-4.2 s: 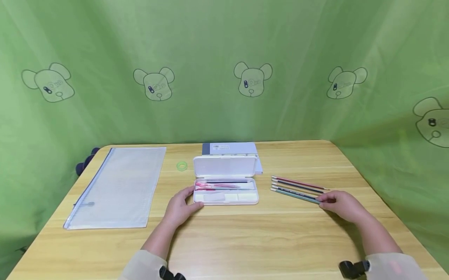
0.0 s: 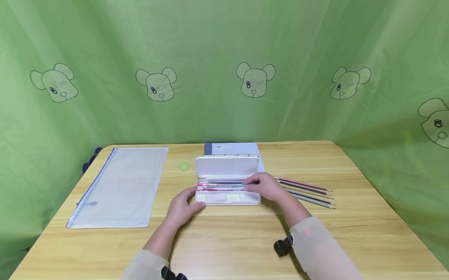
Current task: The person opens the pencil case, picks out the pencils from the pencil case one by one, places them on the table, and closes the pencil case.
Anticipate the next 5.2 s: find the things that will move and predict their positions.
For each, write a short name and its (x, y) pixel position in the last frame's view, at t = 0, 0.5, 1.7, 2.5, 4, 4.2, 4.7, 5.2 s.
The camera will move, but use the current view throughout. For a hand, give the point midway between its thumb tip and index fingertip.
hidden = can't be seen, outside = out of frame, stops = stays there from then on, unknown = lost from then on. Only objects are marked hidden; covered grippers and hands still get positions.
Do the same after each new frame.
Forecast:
teal pencil: (231, 185) (244, 182) (302, 199) (304, 203) stops
right hand: (255, 186) (269, 183) (326, 199) (329, 207) (320, 200) (305, 194) (273, 184) (257, 182)

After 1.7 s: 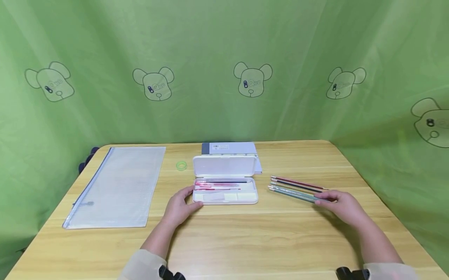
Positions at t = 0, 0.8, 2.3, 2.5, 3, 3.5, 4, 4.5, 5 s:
right hand: (323, 198) (325, 205) (316, 199) (301, 193) (270, 183) (254, 181) (252, 183) stops

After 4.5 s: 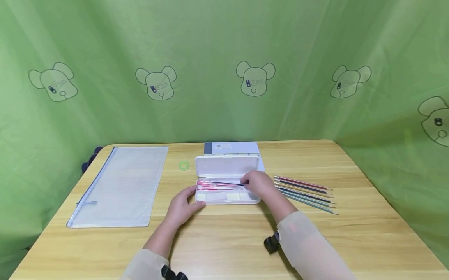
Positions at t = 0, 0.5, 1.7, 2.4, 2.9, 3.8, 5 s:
dark navy pencil: (228, 183) (228, 183) (232, 181) (257, 184) (284, 189) (303, 204) (304, 207)
right hand: (254, 184) (253, 183) (254, 182) (281, 185) (309, 193) (328, 207) (328, 212)

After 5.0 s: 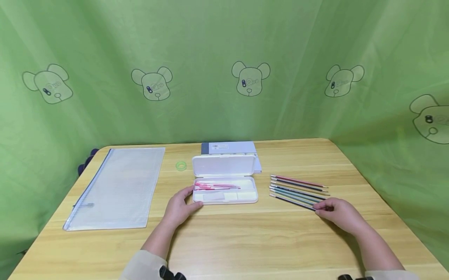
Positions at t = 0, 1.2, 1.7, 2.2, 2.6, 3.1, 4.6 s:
right hand: (324, 209) (280, 167) (265, 155) (265, 160) (266, 172) (266, 181) (265, 189)

